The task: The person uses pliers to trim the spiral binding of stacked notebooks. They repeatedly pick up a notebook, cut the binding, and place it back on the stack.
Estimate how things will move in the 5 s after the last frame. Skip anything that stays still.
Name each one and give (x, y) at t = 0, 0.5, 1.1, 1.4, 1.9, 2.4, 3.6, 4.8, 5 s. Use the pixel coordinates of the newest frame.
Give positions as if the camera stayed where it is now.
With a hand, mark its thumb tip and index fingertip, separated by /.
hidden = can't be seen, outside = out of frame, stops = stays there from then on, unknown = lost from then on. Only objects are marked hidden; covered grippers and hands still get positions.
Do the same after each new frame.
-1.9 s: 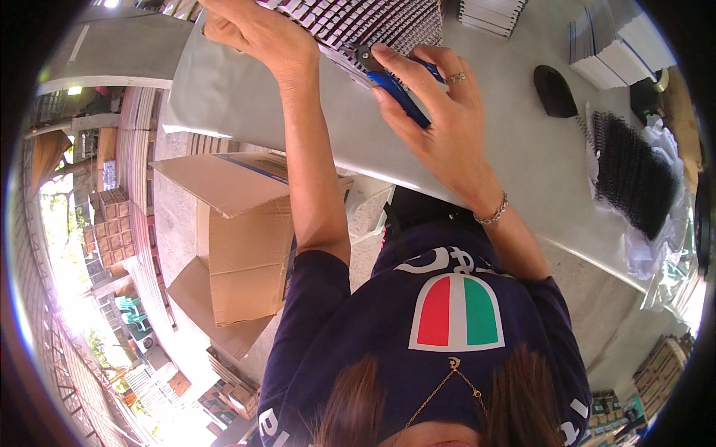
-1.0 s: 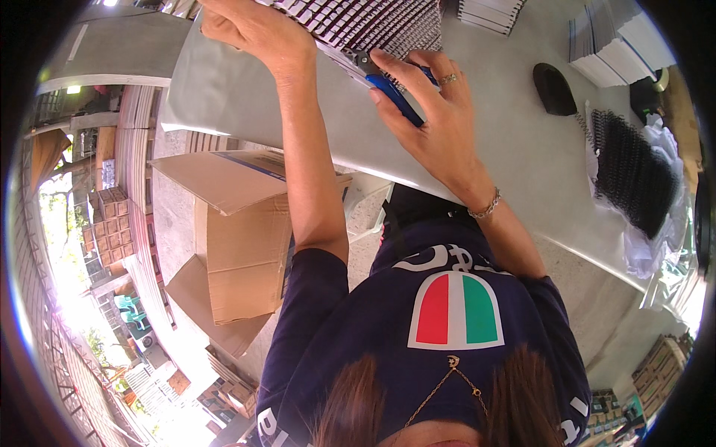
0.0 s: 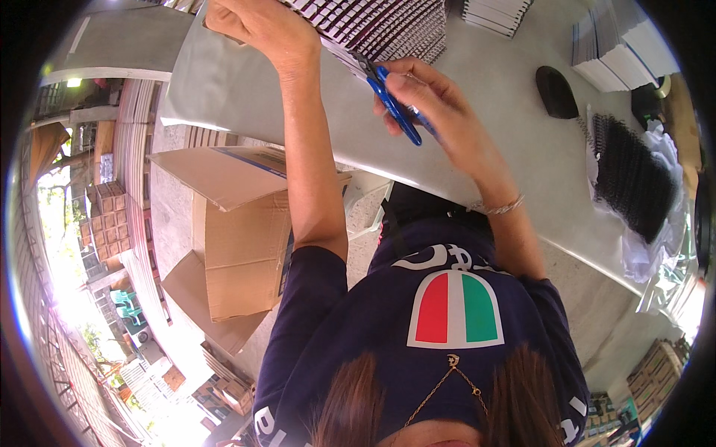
blue-handled cutting pliers: (383, 86) (413, 83) (395, 81) (408, 84) (396, 89) (406, 92) (410, 93) stops
right hand: (385, 105)/(377, 71) (397, 103)/(403, 65) (381, 103)/(386, 69) (396, 97)/(399, 70) (389, 100)/(388, 69) (396, 106)/(400, 73) (399, 109)/(400, 80) stops

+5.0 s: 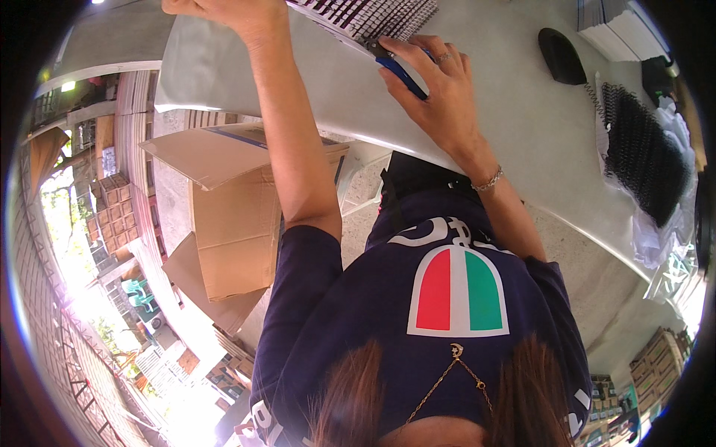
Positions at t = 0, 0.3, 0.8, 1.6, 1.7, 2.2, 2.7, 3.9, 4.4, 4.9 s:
blue-handled cutting pliers: (394, 61) (393, 72) (392, 68) (390, 68) (390, 68) (406, 68) (394, 73) (400, 75) (397, 73) (405, 67)
right hand: (384, 77)/(384, 47) (385, 69)/(376, 59) (382, 79)/(383, 52) (383, 78)/(384, 54) (381, 77)/(384, 53) (395, 77)/(399, 52) (382, 81)/(384, 58) (394, 91)/(411, 59) (390, 86)/(403, 62) (395, 78)/(405, 61)

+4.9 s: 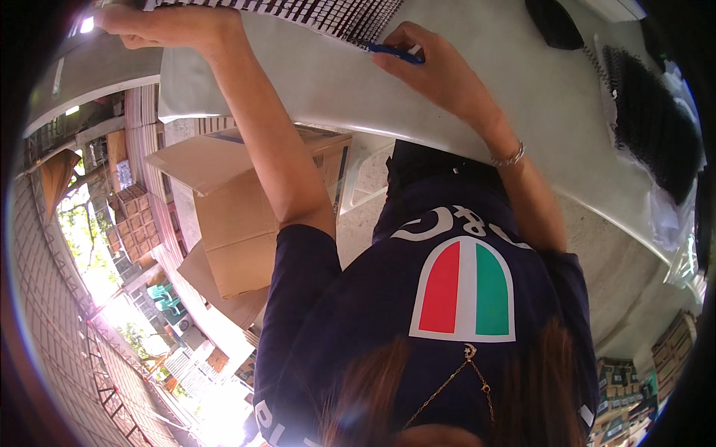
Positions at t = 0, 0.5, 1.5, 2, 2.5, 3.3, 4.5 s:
blue-handled cutting pliers: (388, 50) (386, 56) (391, 59) (392, 51) (394, 60) (392, 60) (412, 62)
left hand: (93, 24)/(137, 0) (97, 25)/outside (97, 18)/outside (95, 23)/outside (97, 26)/outside (98, 17)/outside (107, 9)/outside
right hand: (379, 63)/(388, 44) (384, 69)/(391, 41) (390, 72)/(399, 42) (384, 65)/(394, 48) (394, 70)/(406, 44) (391, 67)/(403, 45) (386, 47)/(400, 47)

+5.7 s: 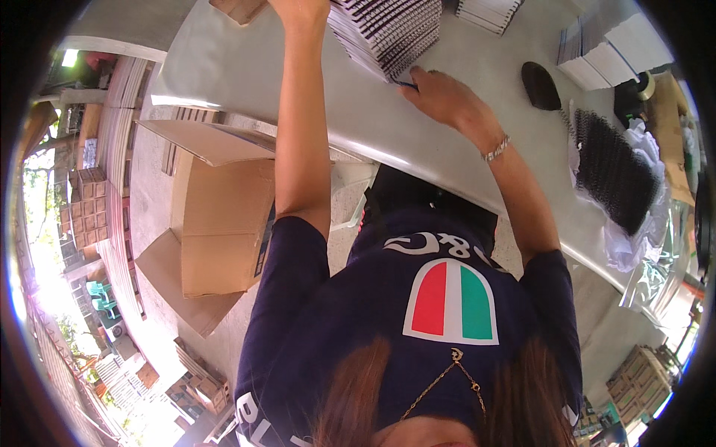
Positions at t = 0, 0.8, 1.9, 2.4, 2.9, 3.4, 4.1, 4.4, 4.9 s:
blue-handled cutting pliers: (409, 85) (488, 96) (488, 96) (488, 96) (488, 96) (488, 96) (488, 96) (488, 96) (503, 75)
stack of purple spiral notebooks: (386, 27) (386, 27) outside outside outside outside (432, 16) (376, 5) outside
left hand: outside (398, 79)/(314, 33) (399, 86)/(336, 36) (380, 94)/(337, 31) (379, 91)/(338, 64) (346, 71)/(323, 61) (406, 45)/(408, 33) (351, 36)/(346, 23) (251, 31)/(273, 12)
right hand: (402, 86)/(417, 81) (464, 60)/(471, 40) (433, 8)/(422, 6) (435, 14)/(427, 19) (420, 29)/(417, 19) (458, 37)/(435, 54) (448, 106)/(448, 101) (435, 100)/(452, 74) (496, 94)/(504, 73)

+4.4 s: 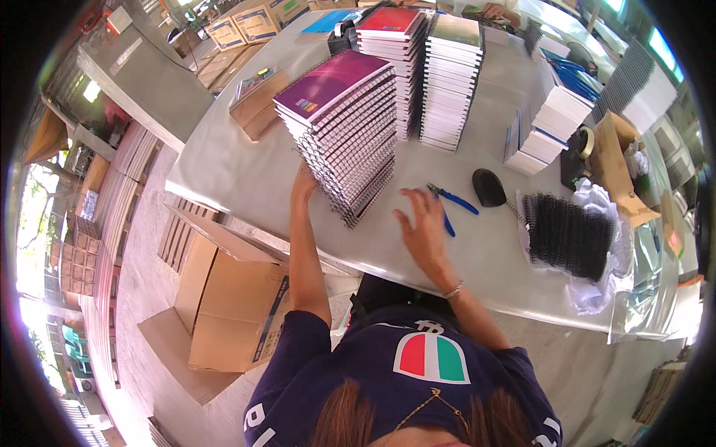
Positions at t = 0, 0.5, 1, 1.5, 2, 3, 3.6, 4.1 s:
blue-handled cutting pliers: (445, 201) (446, 182) (378, 130) (361, 129) (365, 131) (351, 126) (359, 134) (357, 136)
stack of purple spiral notebooks: (343, 134) (328, 132) stops
left hand: (325, 161)/(320, 148) (255, 167)/(269, 150) (298, 143)/(282, 127) (289, 137)/(284, 126) (288, 141)/(281, 127) (292, 137)/(287, 121) (274, 145)/(273, 125) (290, 147)/(290, 136)
right hand: (394, 215)/(406, 190) (443, 199)/(448, 179) (377, 150)/(384, 107) (358, 152)/(369, 105) (361, 152)/(371, 110) (340, 145)/(359, 106) (350, 157)/(363, 113) (352, 160)/(365, 109)

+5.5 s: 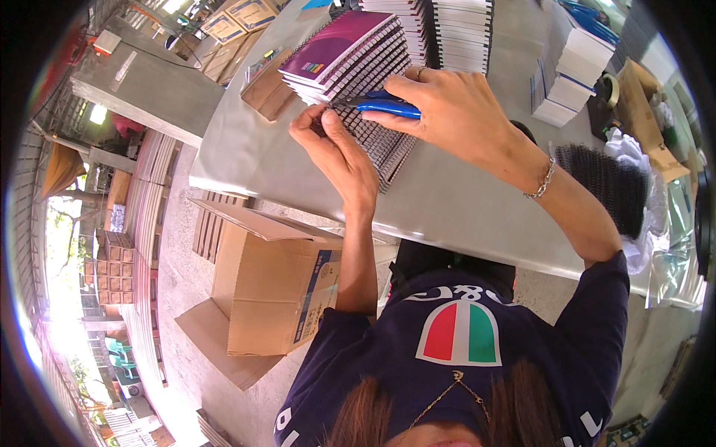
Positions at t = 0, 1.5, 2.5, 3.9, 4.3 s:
blue-handled cutting pliers: (379, 104) (386, 119) (393, 127) (393, 133) (401, 134)
left hand: (326, 113)/(321, 108) (330, 126)/(327, 118) (340, 136)/(338, 127) (343, 142)/(340, 133) (337, 144)/(335, 135)
right hand: (378, 126)/(400, 96) (385, 140)/(404, 113) (389, 146)/(402, 110) (387, 151)/(401, 115) (391, 156)/(408, 128)

